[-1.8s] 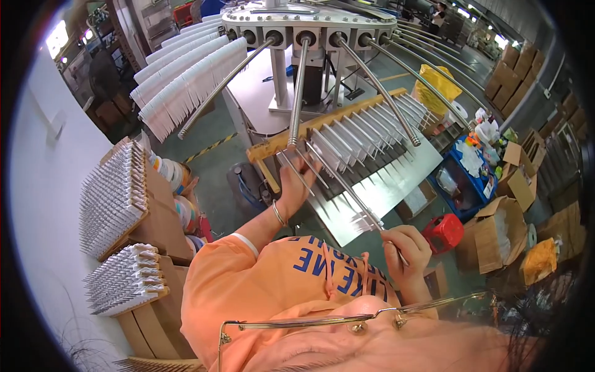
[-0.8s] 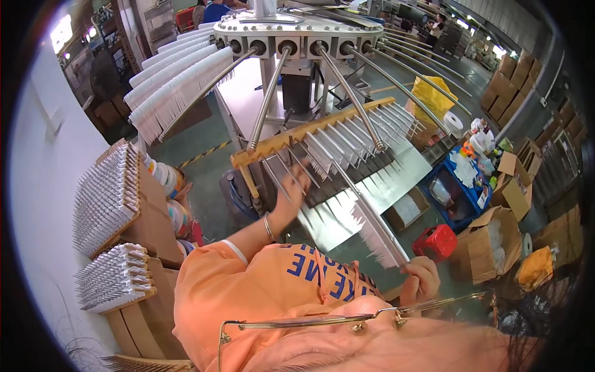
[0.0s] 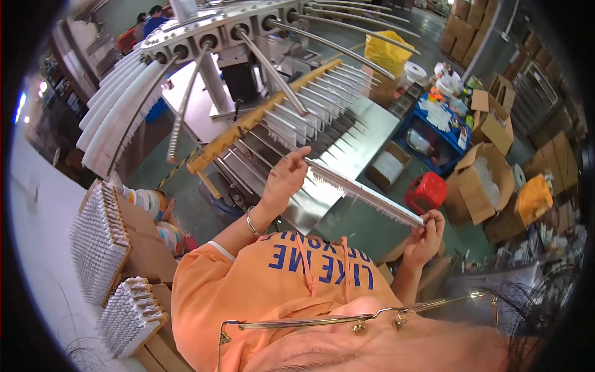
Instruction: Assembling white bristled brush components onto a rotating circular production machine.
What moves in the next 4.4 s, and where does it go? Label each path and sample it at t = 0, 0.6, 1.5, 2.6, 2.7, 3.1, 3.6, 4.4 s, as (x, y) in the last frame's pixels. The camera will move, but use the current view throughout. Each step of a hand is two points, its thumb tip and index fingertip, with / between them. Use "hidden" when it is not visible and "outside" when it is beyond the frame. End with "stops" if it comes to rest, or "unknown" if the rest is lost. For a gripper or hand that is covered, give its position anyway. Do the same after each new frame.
metal transfer rod: (367, 191) (386, 241) (204, 258) (174, 272) (177, 276) (166, 301) (199, 278) (174, 131)
bunch of white brush components: (365, 195) (377, 245) (252, 264) (242, 286) (243, 285) (229, 308) (229, 277) (248, 143)
left hand: (301, 165)/(306, 152) (305, 230)/(310, 232) (181, 183)/(182, 181) (154, 170)/(139, 152) (160, 171)/(147, 153) (145, 186)/(127, 187) (176, 136)/(158, 104) (195, 128)/(198, 113)
right hand: (432, 219)/(432, 212) (458, 241)/(455, 235) (252, 354)/(252, 348) outside outside outside outside (125, 255)/(139, 241)

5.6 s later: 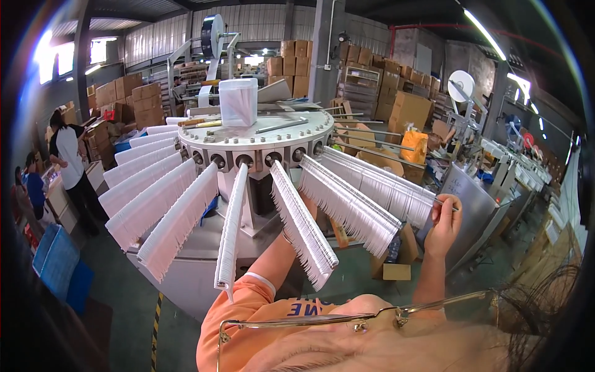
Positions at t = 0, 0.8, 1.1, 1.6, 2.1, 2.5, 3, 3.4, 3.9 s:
metal transfer rod: (390, 177) (387, 179) (390, 180) (396, 183) (410, 193) (444, 215) (442, 223) (381, 191) (386, 187)
left hand: (319, 193)/(319, 187) (307, 200)/(313, 197) (300, 200)/(305, 201) (299, 202)/(305, 204) (303, 204)/(308, 206) (299, 209)/(305, 210) (295, 243)/(301, 244) (312, 253)/(305, 247) (322, 210)/(320, 209)
right hand: (451, 199)/(442, 198) (450, 196)/(434, 210) (453, 197)/(438, 211) (458, 203)/(440, 214) (472, 210)/(455, 220) (497, 234)/(481, 243) (479, 252)/(468, 252) (417, 196)/(414, 198) (412, 184)/(409, 182)

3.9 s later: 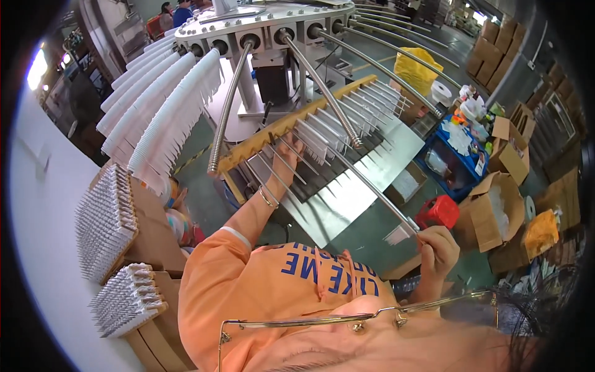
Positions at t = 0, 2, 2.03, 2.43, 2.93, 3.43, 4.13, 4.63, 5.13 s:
metal transfer rod: (377, 193) (399, 181) (399, 181) (407, 188) (421, 255) (296, 290) (287, 312) (270, 130) (297, 112)
bunch of white brush components: hidden (396, 188) (396, 188) (399, 194) (418, 257) (278, 294) (218, 291) (215, 124) (235, 120)
left hand: (298, 140)/(301, 139) (334, 160)/(329, 131) (334, 159)/(329, 130) (345, 176)/(356, 144) (376, 214)/(390, 208) (240, 235)/(242, 239) (255, 159)/(258, 147) (222, 209)/(219, 203) (212, 192)/(208, 192)
right hand: (421, 241)/(421, 234) (450, 226)/(441, 219) (448, 223)/(438, 216) (453, 231)/(452, 224) (466, 293)/(469, 287) (360, 350)/(363, 347) outside (272, 267)/(286, 230) (313, 250)/(302, 238)

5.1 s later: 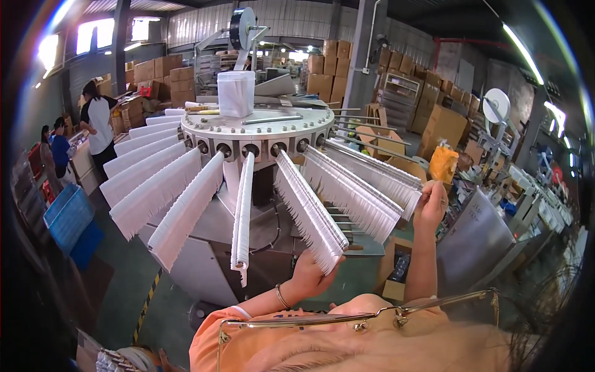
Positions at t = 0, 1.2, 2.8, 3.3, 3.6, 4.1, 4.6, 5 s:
metal transfer rod: (381, 167) (460, 235) (385, 184) (381, 184) (375, 179) (396, 189) (429, 222) (446, 187)
bunch of white brush components: hidden hidden (390, 188) (384, 187) (375, 185) (395, 193) (431, 226) (449, 193)
left hand: (335, 263)/(342, 259) (353, 284)/(359, 282) (306, 198)/(307, 196) (342, 198)/(332, 189) (334, 199)/(328, 178) (368, 189)/(359, 174) (398, 212)/(400, 206) (411, 172)/(418, 159)
right hand: (441, 184)/(429, 196) (501, 260)/(489, 266) (405, 186)/(403, 184) (408, 182)/(403, 184) (401, 177)/(395, 180) (421, 187)/(420, 185) (461, 224)/(455, 226) (481, 211)/(474, 210)

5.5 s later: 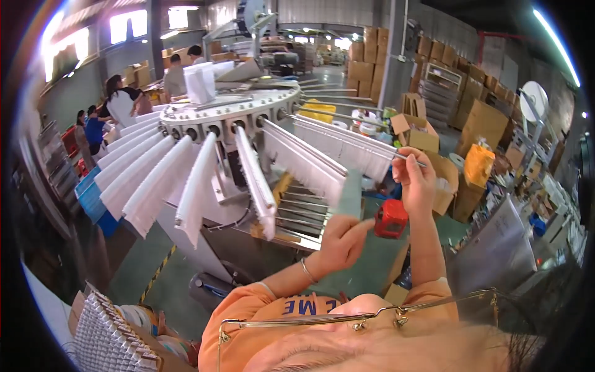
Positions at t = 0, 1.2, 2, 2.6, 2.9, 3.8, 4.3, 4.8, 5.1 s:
metal transfer rod: (367, 142) (351, 137) (378, 173) (366, 165) (370, 163) (362, 158) (380, 166) (407, 197) (399, 227)
bunch of white brush components: (349, 149) (334, 143) (323, 150) stops
bunch of white brush components: hidden hidden hidden hidden (376, 174) (360, 168) (377, 175) (404, 205) (410, 240)
left hand: (359, 231)/(368, 222) (324, 273)/(332, 270) (335, 214)/(335, 204) (299, 175)/(300, 174) (307, 176)/(305, 174) (316, 177)/(305, 160) (355, 175)/(354, 156) (385, 188)/(387, 180) (403, 226)/(404, 219)
right hand: (416, 157)/(406, 152) (414, 150)/(400, 163) (427, 190)/(419, 190) (382, 169)/(379, 165) (399, 170)/(398, 168) (389, 165)/(387, 164) (411, 169)/(409, 167) (437, 205)/(436, 201) (441, 238)/(440, 233)

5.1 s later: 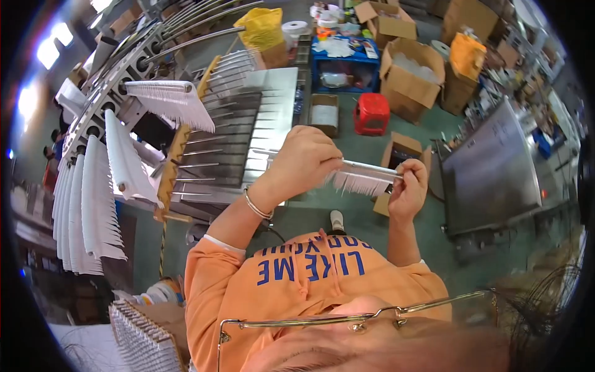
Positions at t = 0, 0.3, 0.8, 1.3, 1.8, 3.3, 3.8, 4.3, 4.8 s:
metal transfer rod: (335, 164) (352, 181) (390, 147) (365, 97) (302, 50) (183, 79) (187, 74) (223, 72) (404, 124)
bunch of white brush components: (356, 179) (371, 195) (384, 156) (356, 109) (299, 67) (187, 85) stops
left hand: (335, 165)/(336, 154) (352, 179)/(354, 171) (317, 130)/(324, 125) (271, 85)/(275, 78) (219, 81)/(206, 58) (255, 217)/(257, 215) (257, 215)/(258, 213) (267, 209)/(270, 208) (275, 178)/(278, 173)
right hand: (408, 172)/(406, 165) (425, 192)/(423, 184) (457, 164)/(456, 156) (452, 118)/(436, 114) (422, 76)/(401, 67) (258, 53)/(255, 85) (285, 53)/(272, 81) (336, 64)/(313, 86) (485, 146)/(466, 156)

